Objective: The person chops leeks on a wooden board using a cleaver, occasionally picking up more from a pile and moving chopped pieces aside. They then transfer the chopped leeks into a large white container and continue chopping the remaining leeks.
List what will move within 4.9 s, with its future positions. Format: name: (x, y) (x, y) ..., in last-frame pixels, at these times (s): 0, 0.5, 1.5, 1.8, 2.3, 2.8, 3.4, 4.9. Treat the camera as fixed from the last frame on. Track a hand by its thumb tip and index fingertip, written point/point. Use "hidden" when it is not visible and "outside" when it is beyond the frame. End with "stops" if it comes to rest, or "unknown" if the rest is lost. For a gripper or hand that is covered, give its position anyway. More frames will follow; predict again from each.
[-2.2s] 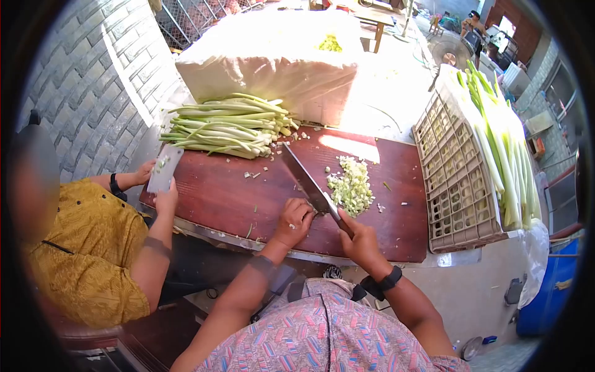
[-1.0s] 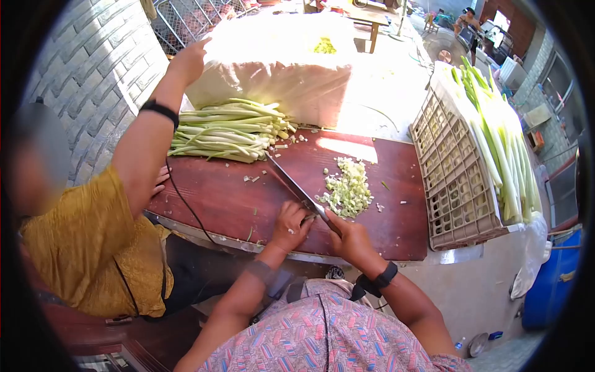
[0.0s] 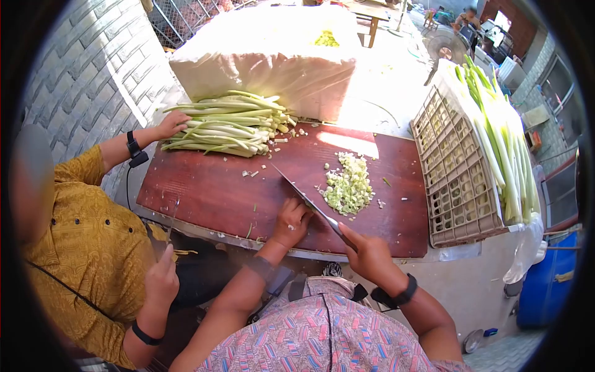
steel cleaver: (308, 201) (316, 189) (297, 187) (319, 193) (318, 209) (300, 193) (314, 187) (313, 192)
right hand: (348, 249)/(341, 227) (356, 243)/(354, 221) (334, 233)/(328, 211) (353, 243)/(353, 221) (358, 259)/(355, 237) (336, 239)/(331, 218) (346, 234)/(347, 212) (350, 240)/(349, 218)

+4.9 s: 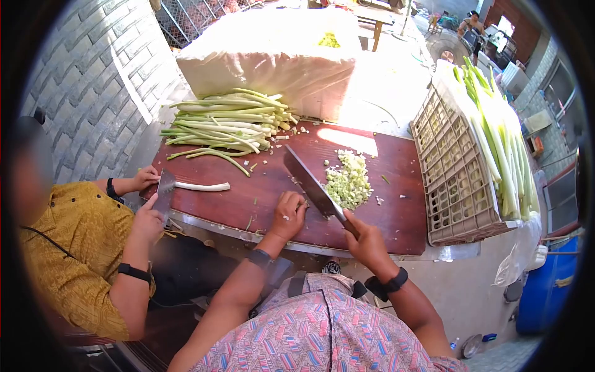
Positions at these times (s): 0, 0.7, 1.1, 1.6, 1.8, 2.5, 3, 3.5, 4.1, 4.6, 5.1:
steel cleaver: (311, 186) (315, 205) (306, 196) (307, 183) (323, 182) (315, 203) (297, 185) (313, 193) (307, 196) (311, 191) (300, 193)
right hand: (348, 234)/(346, 212) (353, 257)/(351, 235) (342, 244)/(336, 220) (344, 231)/(342, 208) (354, 234)/(354, 212) (353, 255)/(352, 233) (328, 231)/(324, 210) (350, 248)/(350, 224) (339, 247)/(337, 223) (346, 243)/(345, 220) (339, 243)/(333, 221)

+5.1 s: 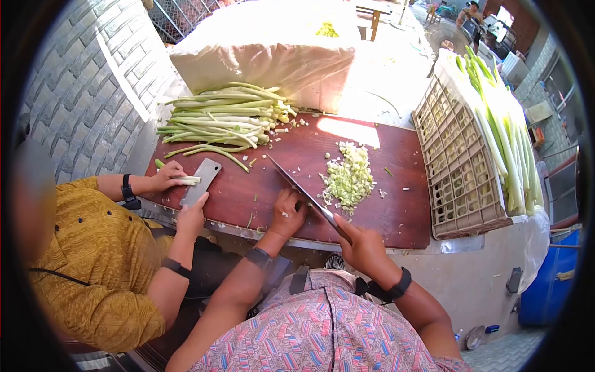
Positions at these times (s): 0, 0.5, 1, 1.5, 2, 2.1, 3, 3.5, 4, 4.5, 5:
steel cleaver: (301, 189) (308, 175) (305, 195) (292, 182) (308, 194) (307, 196) (306, 184) (307, 200) (294, 179) (321, 196) (349, 199)
left hand: (301, 202)/(302, 199) (300, 205)/(302, 202) (299, 203)/(299, 202) (298, 204)/(299, 202) (299, 205)/(298, 204) (300, 205)/(299, 204) (299, 206)/(299, 204) (299, 205)/(298, 204) (300, 206)/(299, 205) (291, 200)/(292, 193) (292, 202)/(291, 193)
right hand: (342, 239)/(336, 217) (342, 226)/(341, 203) (347, 247)/(344, 225) (334, 233)/(329, 210) (347, 249)/(346, 225) (347, 253)/(346, 230) (345, 237)/(344, 215) (352, 256)/(350, 233) (332, 227)/(331, 204) (371, 252)/(372, 229) (390, 250)/(390, 229)

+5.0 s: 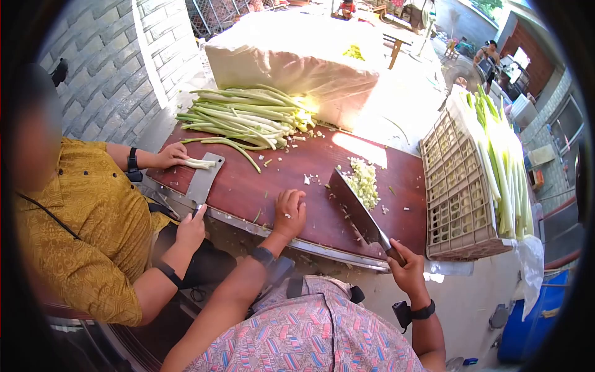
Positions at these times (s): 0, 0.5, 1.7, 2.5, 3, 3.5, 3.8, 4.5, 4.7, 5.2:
steel cleaver: (356, 208) (329, 195) (349, 201) (357, 196) (364, 202) (370, 210) (342, 196) (362, 236) (360, 251) (368, 255)
long leek stalk: hidden hidden hidden (278, 95) (298, 156) (280, 191) (274, 196) (281, 212) (286, 218) (291, 220)
left hand: (301, 204)/(302, 195) (297, 204)/(299, 200) (264, 99)/(273, 89) (268, 90)/(273, 87) (300, 150)/(311, 141) (290, 195)/(290, 193) (290, 200)/(294, 196) (299, 223)/(309, 215) (316, 236)/(326, 220) (328, 244)/(338, 224)
right hand: (388, 259)/(390, 240) (363, 239)/(365, 221) (365, 258)/(375, 244) (365, 251)/(375, 241) (375, 264)/(384, 251) (389, 260)/(395, 246) (369, 244)/(374, 232) (378, 289)/(377, 278) (373, 301)/(369, 293) (378, 303)/(372, 300)

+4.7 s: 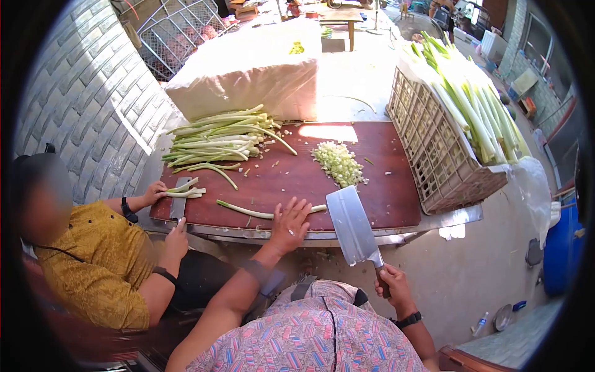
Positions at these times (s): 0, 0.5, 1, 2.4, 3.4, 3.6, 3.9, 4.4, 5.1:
steel cleaver: (352, 226) (361, 228) (357, 230) (346, 230) (329, 227) (327, 227) (338, 223) (343, 231) (333, 225)
long leek stalk: (272, 215) (278, 216) (280, 215) (278, 215) (277, 215) (277, 215) (283, 220) (290, 221) (290, 220)
left hand: (305, 224)/(309, 206) (320, 228)/(322, 207) (326, 229)/(325, 206) (325, 230)/(323, 206) (310, 232)/(304, 208) (301, 228)/(299, 207) (296, 221)/(300, 214) (319, 229)/(314, 205) (294, 230)/(294, 212)
right hand: (380, 271)/(375, 265) (386, 272)/(381, 272) (386, 272)/(380, 272) (374, 270)/(368, 270) (360, 267)/(359, 270) (360, 266)/(356, 267) (370, 263)/(366, 264) (374, 272)/(370, 274) (368, 263)/(366, 266)

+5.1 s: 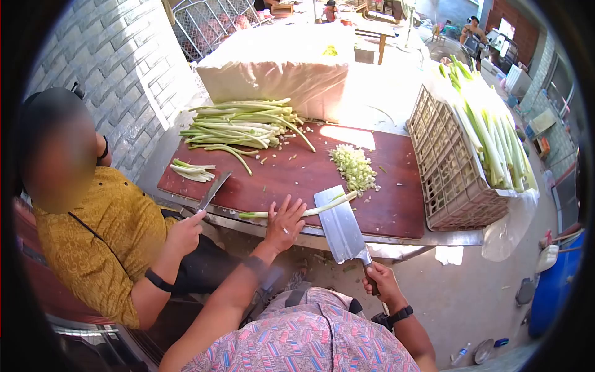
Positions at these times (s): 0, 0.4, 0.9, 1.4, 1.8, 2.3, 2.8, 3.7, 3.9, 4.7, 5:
steel cleaver: (340, 225) (325, 228) (323, 225) (300, 221) (296, 222) (281, 213) (284, 222) (273, 234) (289, 253) (326, 235) (321, 226)
left hand: (301, 224)/(304, 206) (306, 227)/(304, 203) (287, 224)/(279, 202) (289, 225)/(280, 199) (275, 231)/(265, 205) (276, 225)/(268, 200) unknown
right hand: (368, 268)/(365, 270) (355, 268)/(352, 271) (355, 266)/(351, 268) (329, 262)/(326, 264) (318, 267)/(315, 266) (301, 257)/(299, 260) (301, 265)/(298, 266) (293, 263)/(289, 264) (320, 301)/(318, 291) (342, 295)/(351, 274) (336, 283)/(339, 262)

